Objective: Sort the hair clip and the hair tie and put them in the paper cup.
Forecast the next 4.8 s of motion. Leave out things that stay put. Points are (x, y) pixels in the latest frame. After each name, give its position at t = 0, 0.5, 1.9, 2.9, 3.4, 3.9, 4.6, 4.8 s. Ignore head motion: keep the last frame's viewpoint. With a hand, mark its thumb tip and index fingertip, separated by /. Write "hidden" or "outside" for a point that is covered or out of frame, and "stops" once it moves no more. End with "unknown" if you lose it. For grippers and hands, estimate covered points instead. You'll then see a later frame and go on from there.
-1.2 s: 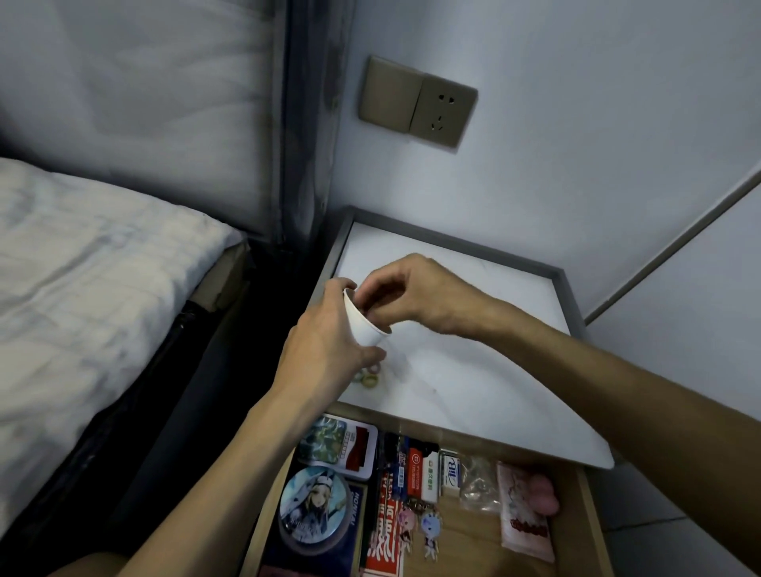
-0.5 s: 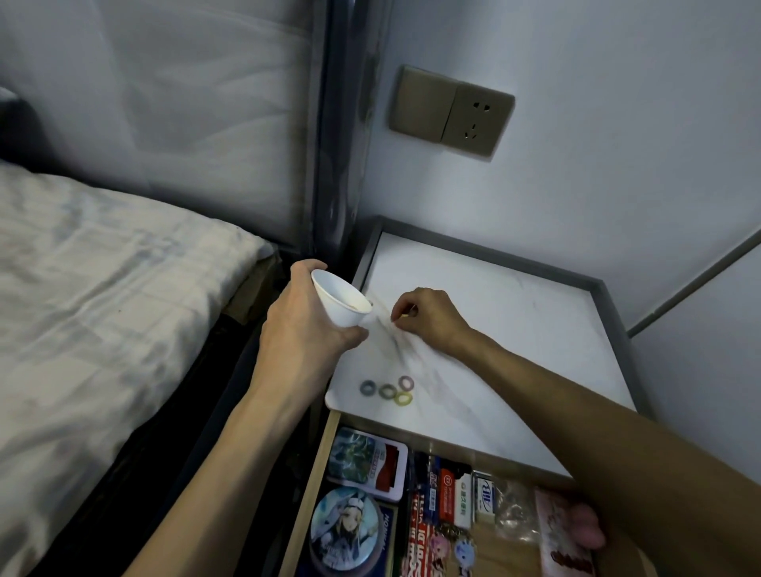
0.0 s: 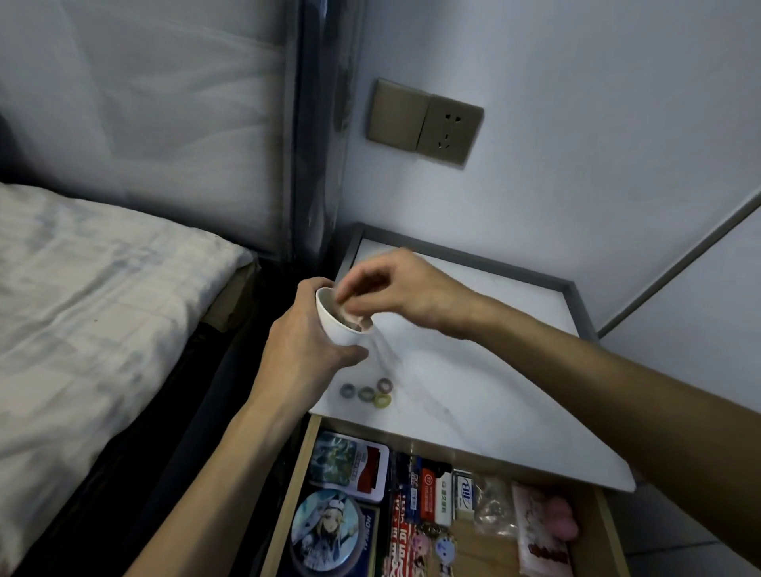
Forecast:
white paper cup for colored hair ties: (339, 319) (287, 293) (321, 308) (332, 314) (376, 335) (445, 373) outside outside
bunch of pink, yellow and green hair ties: (378, 394) (378, 394) (378, 394) (383, 393) (419, 313) hidden hidden hidden
gray-blue hair tie: (347, 390) (347, 390) (357, 299) hidden hidden hidden hidden hidden
left hand: (366, 352)/(335, 285) (324, 320)/(272, 262) (354, 336)/(314, 276) (363, 338)/(320, 280) (401, 368)/(365, 297) (471, 415)/(440, 337) (492, 552)/(481, 551) outside/(458, 576)
right hand: (350, 307)/(339, 302) (337, 330)/(350, 310) (354, 298)/(355, 297) (389, 393)/(382, 391) (427, 317)/(421, 315) (452, 350)/(451, 337) (510, 554)/(503, 563) outside

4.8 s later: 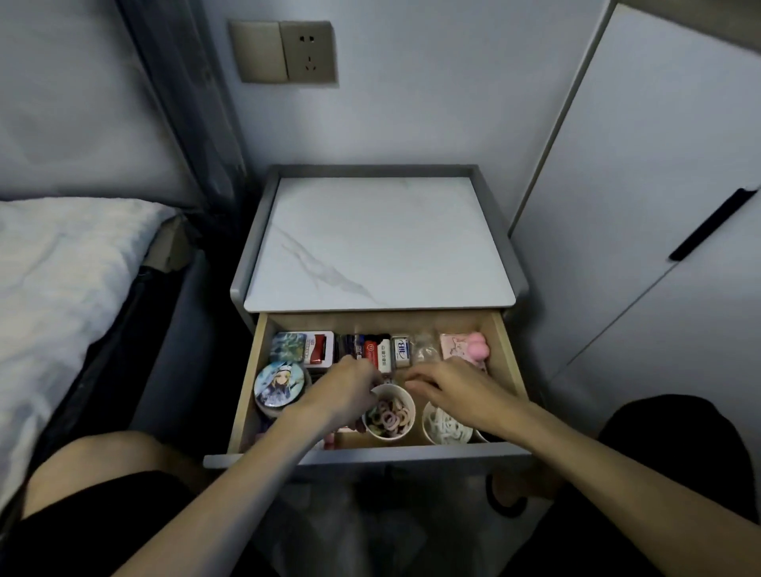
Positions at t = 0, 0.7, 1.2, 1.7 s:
wooden nightstand drawer: (380, 393) (382, 387) (382, 344) (383, 333)
left hand: (385, 388)/(380, 390) (381, 375)/(379, 363) (351, 329)/(352, 322) (349, 321)/(346, 309)
right hand: (403, 384)/(399, 380) (426, 449)/(404, 384) (417, 343)/(407, 280) (418, 312)/(409, 264)

